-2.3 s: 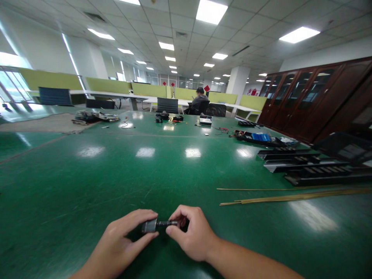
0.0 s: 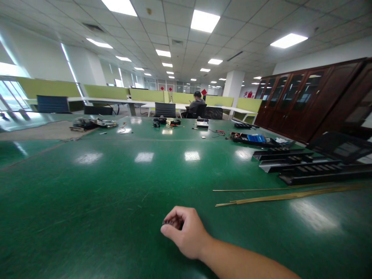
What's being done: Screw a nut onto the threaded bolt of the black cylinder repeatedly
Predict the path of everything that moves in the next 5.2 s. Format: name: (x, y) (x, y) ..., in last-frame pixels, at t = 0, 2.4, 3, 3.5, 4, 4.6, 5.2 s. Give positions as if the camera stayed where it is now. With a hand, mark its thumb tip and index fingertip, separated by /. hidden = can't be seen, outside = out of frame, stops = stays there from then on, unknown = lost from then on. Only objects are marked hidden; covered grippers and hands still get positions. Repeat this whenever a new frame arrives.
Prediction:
black cylinder with threaded bolt: hidden hidden hidden (147, 208) (153, 227) (154, 230) (154, 232)
small black coil spring: hidden hidden hidden (148, 204) (163, 225) (164, 228) (165, 229)
right hand: (162, 230)/(164, 226) (157, 236)/(153, 246) (156, 240)/(153, 247) (170, 223)/(171, 205) (168, 234)/(165, 219) (163, 235)/(160, 228) (163, 236)/(161, 231)

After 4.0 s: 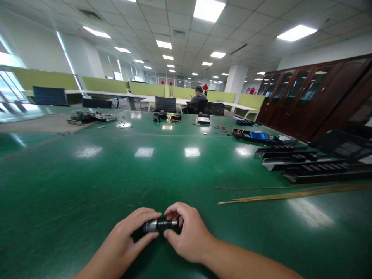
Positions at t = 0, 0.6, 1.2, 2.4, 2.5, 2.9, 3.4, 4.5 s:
black cylinder with threaded bolt: (154, 226) (155, 229) (155, 231) (153, 229) (153, 229) (152, 229) (150, 227) (147, 222)
left hand: (155, 232)/(161, 217) (155, 237)/(158, 223) (153, 238)/(157, 222) (150, 237)/(155, 220) (150, 236)/(155, 219) (149, 236)/(154, 220) (148, 234)/(153, 217) (146, 230)/(150, 212)
right hand: (170, 234)/(166, 218) (164, 235)/(161, 227) (164, 235)/(162, 230) (165, 235)/(163, 232) (165, 235)/(163, 232) (163, 235)/(164, 230) (165, 231)/(166, 228) (167, 226)/(169, 223)

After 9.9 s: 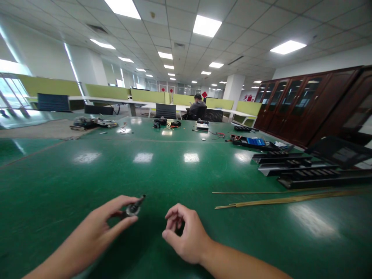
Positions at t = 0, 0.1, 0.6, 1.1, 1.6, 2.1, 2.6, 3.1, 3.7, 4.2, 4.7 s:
black cylinder with threaded bolt: (134, 208) (152, 222) (155, 232) (154, 233) (154, 234) (153, 234) (153, 233) (153, 233) (152, 231) (151, 230) (150, 226)
small black coil spring: (137, 205) (160, 219) (165, 232) (165, 232) (165, 232) (164, 232) (164, 230) (165, 230) (164, 229) (164, 227) (166, 224)
left hand: (131, 218)/(137, 199) (151, 232)/(160, 213) (154, 238)/(160, 225) (153, 239)/(159, 225) (152, 241)/(158, 227) (152, 241)/(158, 227) (151, 238)/(157, 225) (151, 240)/(157, 225) (151, 238)/(156, 224) (151, 236)/(155, 221) (148, 234)/(153, 217)
right hand: (166, 235)/(166, 221) (171, 235)/(170, 215) (167, 240)/(165, 226) (162, 239)/(162, 234) (163, 238)/(163, 234) (164, 238)/(163, 234) (164, 238)/(164, 231) (163, 238)/(163, 232) (164, 235)/(165, 230) (165, 232)/(167, 230) (167, 229)/(168, 227)

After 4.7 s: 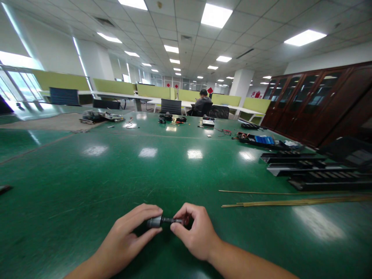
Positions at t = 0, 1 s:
small black coil spring: (173, 220) (182, 217)

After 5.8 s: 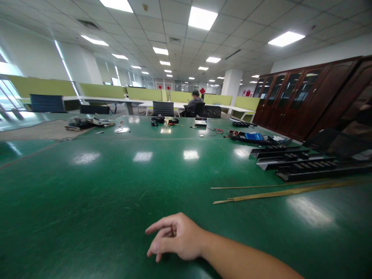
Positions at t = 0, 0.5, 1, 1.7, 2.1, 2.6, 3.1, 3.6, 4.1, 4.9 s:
black cylinder with threaded bolt: hidden hidden (127, 199) (153, 219) (154, 220) (153, 223) (151, 224) (150, 223) stops
small black coil spring: hidden hidden (121, 195) (163, 218) (164, 219) (163, 220) stops
right hand: (151, 253)/(145, 235) (151, 261)/(145, 236) (169, 218)/(168, 216) (168, 229)/(167, 209) (165, 230)/(164, 223) (161, 226)/(164, 224) (161, 227)/(164, 225) (158, 228)/(164, 225) (160, 228)/(165, 227) (162, 228)/(166, 227)

